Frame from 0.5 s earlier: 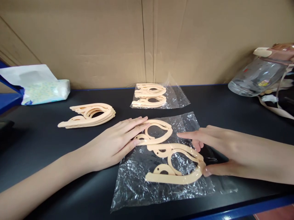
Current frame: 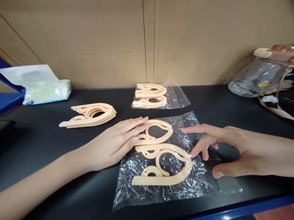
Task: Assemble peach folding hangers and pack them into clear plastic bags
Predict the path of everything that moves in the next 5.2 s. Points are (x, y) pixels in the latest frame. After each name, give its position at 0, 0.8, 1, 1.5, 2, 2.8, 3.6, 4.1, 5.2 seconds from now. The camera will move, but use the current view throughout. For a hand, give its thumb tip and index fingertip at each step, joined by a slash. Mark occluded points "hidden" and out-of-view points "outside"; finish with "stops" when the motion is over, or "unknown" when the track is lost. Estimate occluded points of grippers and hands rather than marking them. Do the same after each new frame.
peach folding hanger: (164, 164) (152, 167) stops
peach folding hanger: (91, 112) (91, 112) (91, 112) (91, 112) (90, 113) (160, 147) (214, 108) (215, 134) (176, 132)
clear plastic bag: (169, 162) (169, 161) (169, 161) (169, 161) (169, 161) (169, 161) (169, 161) (169, 161) (177, 160)
left hand: (136, 139)/(150, 126) (133, 136)/(148, 119) (118, 118)/(125, 97) (88, 124)/(89, 101) (90, 121)/(88, 101) (158, 163)/(156, 131) (127, 125)/(132, 119) (121, 125)/(132, 125) (122, 127)/(137, 124)
right hand: (212, 172)/(181, 130) (204, 157)/(179, 125) (195, 134)/(182, 119) (195, 133)/(184, 120) (194, 133)/(184, 121) (182, 172)/(173, 133) (213, 114)/(209, 90) (225, 142)/(205, 116) (191, 144)/(180, 115)

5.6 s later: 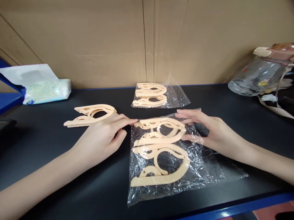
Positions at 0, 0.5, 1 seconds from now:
right hand: (181, 138)/(176, 113) (178, 133)/(173, 113) (177, 133)/(173, 114)

